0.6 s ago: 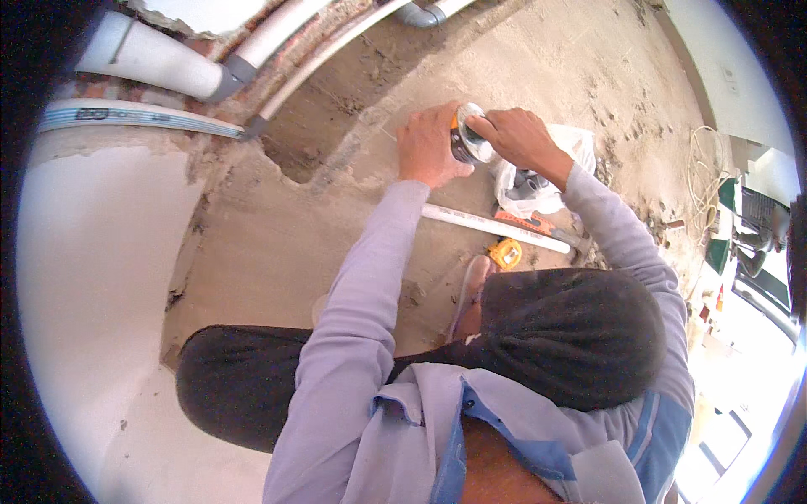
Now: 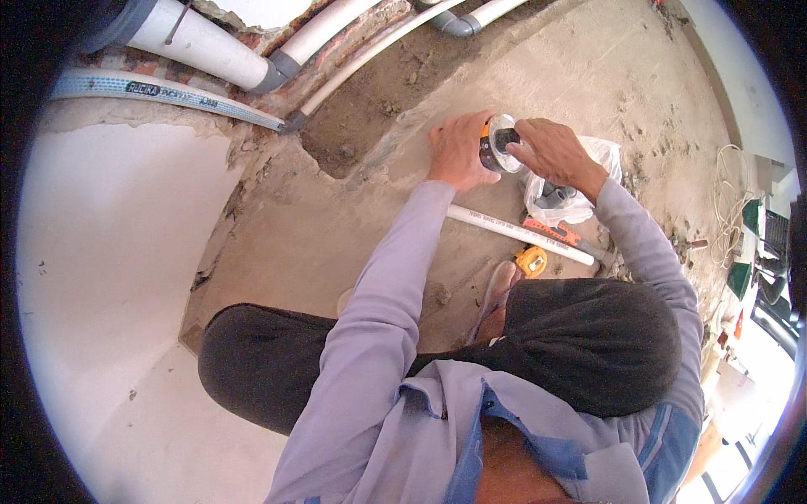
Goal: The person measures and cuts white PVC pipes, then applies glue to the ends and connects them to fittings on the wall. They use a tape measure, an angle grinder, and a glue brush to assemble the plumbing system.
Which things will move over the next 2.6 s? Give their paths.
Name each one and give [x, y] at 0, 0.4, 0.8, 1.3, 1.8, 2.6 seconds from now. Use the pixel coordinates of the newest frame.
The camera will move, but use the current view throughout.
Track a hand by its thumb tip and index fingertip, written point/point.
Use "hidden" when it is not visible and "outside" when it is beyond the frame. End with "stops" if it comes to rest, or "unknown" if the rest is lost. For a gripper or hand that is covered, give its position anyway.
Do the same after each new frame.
small can of PVC glue: [498, 142] [488, 147] [481, 147] [486, 147] [467, 147] [463, 164]
left hand: [496, 176]/[491, 115] [487, 180]/[483, 122] [484, 179]/[476, 123] [493, 180]/[475, 123] [444, 190]/[419, 112] [455, 195]/[482, 135]
right hand: [518, 144]/[521, 135] [500, 151]/[510, 138] [485, 155]/[498, 151] [485, 152]/[502, 157] [610, 138]/[610, 136] [549, 197]/[565, 168]

